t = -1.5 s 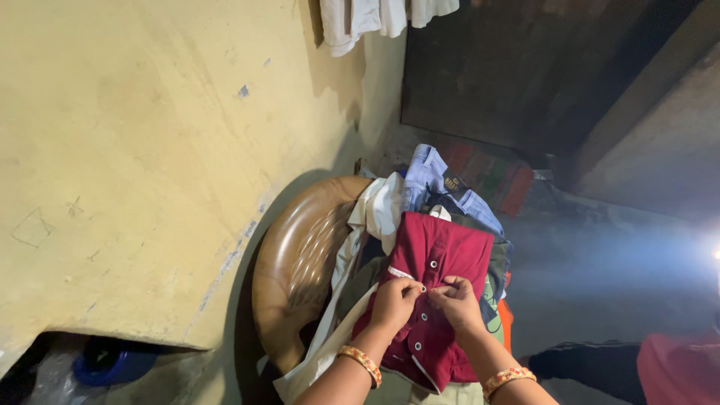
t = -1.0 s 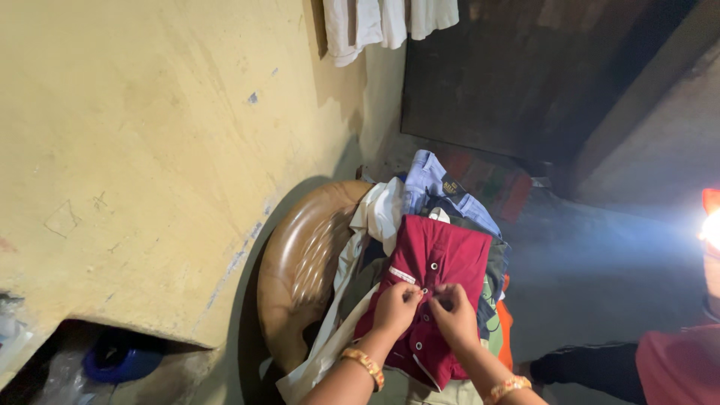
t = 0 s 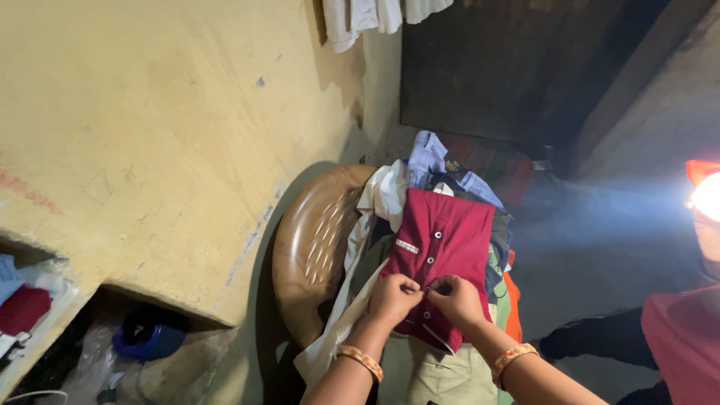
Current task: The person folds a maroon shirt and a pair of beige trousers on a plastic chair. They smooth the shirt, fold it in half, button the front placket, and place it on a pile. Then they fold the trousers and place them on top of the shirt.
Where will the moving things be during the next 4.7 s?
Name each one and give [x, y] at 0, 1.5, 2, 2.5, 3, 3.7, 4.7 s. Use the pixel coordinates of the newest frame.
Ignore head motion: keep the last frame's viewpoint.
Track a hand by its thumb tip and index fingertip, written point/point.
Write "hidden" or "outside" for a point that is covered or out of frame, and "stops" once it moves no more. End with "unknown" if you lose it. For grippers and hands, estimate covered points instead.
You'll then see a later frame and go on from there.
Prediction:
right hand: [431, 293]/[435, 289] [428, 291]/[428, 293] [429, 287]/[428, 287] [430, 282]/[432, 289] [431, 286]/[435, 286] [424, 294]/[434, 267] [430, 286]/[441, 270]

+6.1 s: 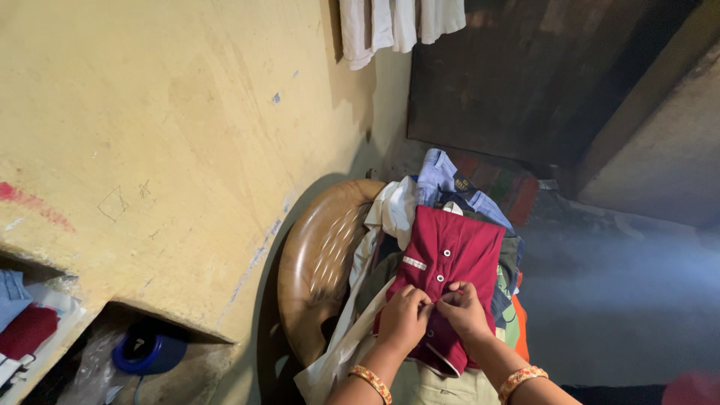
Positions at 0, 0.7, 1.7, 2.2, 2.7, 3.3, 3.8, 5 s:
left hand: [431, 304]/[425, 304] [424, 296]/[425, 300] [420, 316]/[417, 314] [418, 333]/[414, 331] [426, 331]/[422, 327] [430, 319]/[424, 318] [431, 322]/[422, 321] [432, 324]/[428, 327]
right hand: [440, 303]/[452, 288] [436, 300]/[447, 285] [438, 324]/[445, 317] [436, 343]/[439, 338] [437, 339]/[442, 337] [441, 330]/[444, 325] [446, 318]/[442, 319] [442, 321]/[451, 312]

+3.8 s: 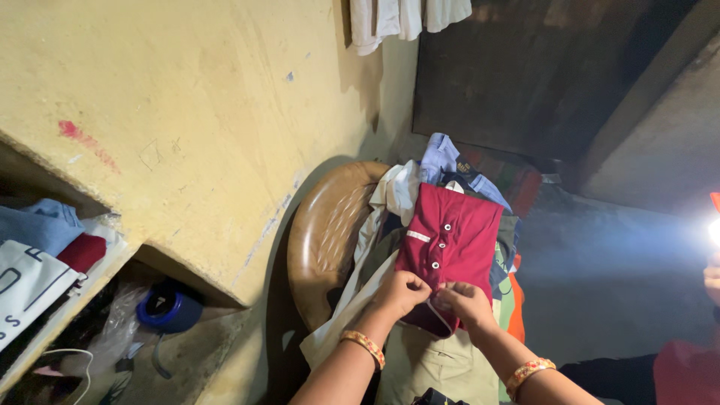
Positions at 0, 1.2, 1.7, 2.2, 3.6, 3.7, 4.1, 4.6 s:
left hand: [429, 290]/[421, 290] [430, 292]/[426, 295] [422, 304]/[425, 303] [433, 299]/[431, 299] [431, 283]/[425, 286] [430, 281]/[427, 286] [424, 278]/[428, 279] [429, 285]/[429, 285]
right hand: [443, 287]/[439, 289] [440, 293]/[449, 286] [434, 304]/[450, 291] [444, 300]/[452, 294] [440, 292]/[452, 283] [441, 290]/[452, 281] [432, 279]/[448, 266] [432, 288]/[452, 267]

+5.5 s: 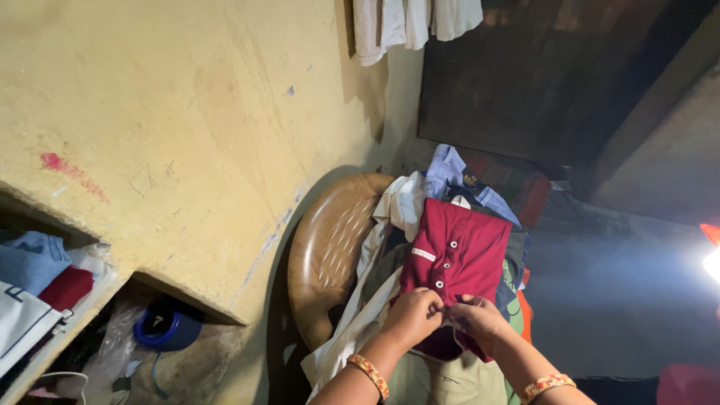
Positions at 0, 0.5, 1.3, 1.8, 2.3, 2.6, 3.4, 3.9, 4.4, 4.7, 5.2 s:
left hand: [440, 314]/[438, 309] [425, 319]/[428, 310] [431, 287]/[426, 284] [426, 292]/[419, 287] [425, 295]/[423, 293] [418, 309]/[410, 310] [408, 293]/[408, 276] [437, 320]/[435, 278] [446, 351]/[448, 289] stops
right hand: [454, 308]/[459, 300] [443, 312]/[451, 301] [439, 289]/[448, 283] [440, 301]/[429, 285] [433, 298]/[435, 291] [445, 310]/[443, 295] [438, 310]/[436, 280] [443, 286]/[435, 262] [441, 287]/[428, 236] [436, 286]/[428, 234] [474, 244]/[512, 235]

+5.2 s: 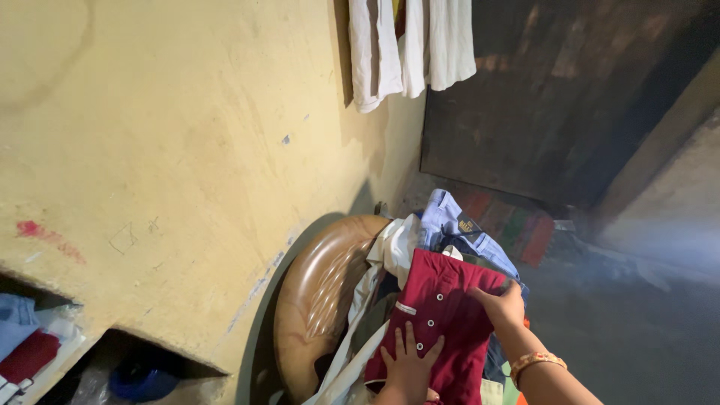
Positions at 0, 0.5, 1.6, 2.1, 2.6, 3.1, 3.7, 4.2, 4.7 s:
maroon button-up shirt: [441, 322] [435, 338] [440, 238] [449, 293] stops
beige trousers: [486, 393] [486, 393] [486, 393] [486, 393] [486, 393] outside outside hidden outside
left hand: [436, 402]/[442, 336] [422, 332]/[385, 283] [391, 281]/[395, 267] [413, 335]/[384, 318] [428, 385]/[405, 358] [407, 362]/[403, 343] [417, 369]/[395, 364] [431, 370]/[417, 364] [444, 374]/[435, 355]
right hand: [470, 289]/[510, 280] [468, 298]/[460, 289] [500, 232]/[489, 219] [492, 334]/[494, 331] [474, 347]/[481, 343] [454, 367]/[460, 355] [443, 399]/[445, 373] outside/[424, 388] [447, 381]/[431, 366]

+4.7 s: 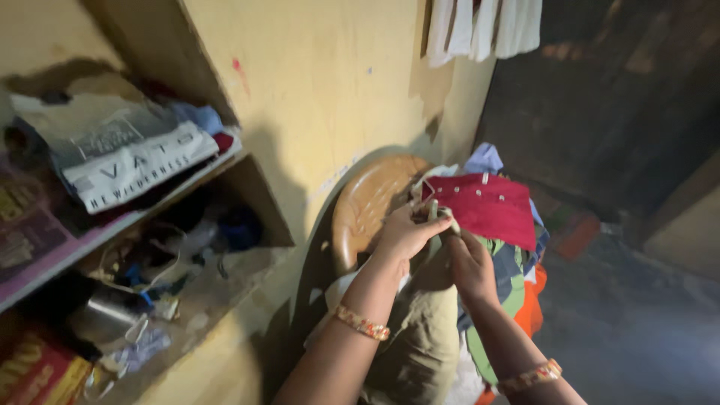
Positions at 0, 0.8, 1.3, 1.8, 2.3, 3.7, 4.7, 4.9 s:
beige trousers: [419, 326] [487, 201] [502, 189] [510, 179] [536, 146] [523, 188] [507, 157] [515, 167]
left hand: [450, 216]/[447, 212] [365, 23]/[357, 22] [429, 37]/[410, 42] outside/[395, 23] outside [564, 16]/[553, 20] outside outside
right hand: [452, 237]/[443, 231] [688, 42]/[673, 49] [666, 40]/[655, 54] [681, 17]/[656, 38] outside outside/[561, 5] [516, 93]/[524, 69] [544, 41]/[532, 27]

